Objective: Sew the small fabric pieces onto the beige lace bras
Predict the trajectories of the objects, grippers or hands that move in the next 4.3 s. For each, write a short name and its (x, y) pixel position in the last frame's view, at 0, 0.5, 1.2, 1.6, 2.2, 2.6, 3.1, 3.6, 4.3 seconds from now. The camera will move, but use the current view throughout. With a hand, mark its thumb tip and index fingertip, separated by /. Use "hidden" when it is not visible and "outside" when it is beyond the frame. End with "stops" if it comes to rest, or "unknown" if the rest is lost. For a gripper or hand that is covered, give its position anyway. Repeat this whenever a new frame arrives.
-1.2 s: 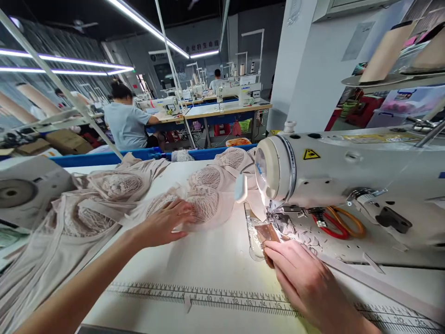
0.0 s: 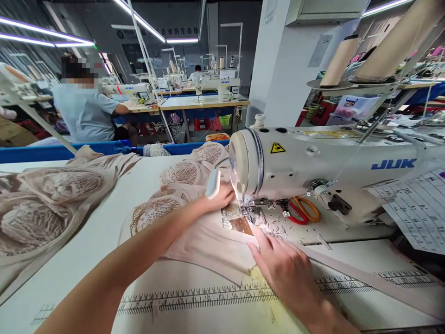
beige lace bra: (177, 225) (176, 226) (181, 229) (183, 227) (186, 225) (186, 222) (184, 217) (183, 210) (180, 206)
left hand: (235, 194)/(234, 197) (219, 262)/(237, 255) (236, 258)/(243, 234) (236, 254)/(244, 232) (235, 244)/(245, 222) (233, 241)/(246, 220) (234, 236)/(246, 229) (237, 224)/(239, 226) (237, 213)/(235, 215)
right hand: (254, 242)/(251, 237) (230, 269)/(222, 279) (276, 260)/(256, 255) (275, 259)/(256, 253) (276, 256)/(254, 254) (273, 254)/(253, 252) (263, 242)/(248, 239) (258, 240)/(246, 231) (262, 242)/(246, 235)

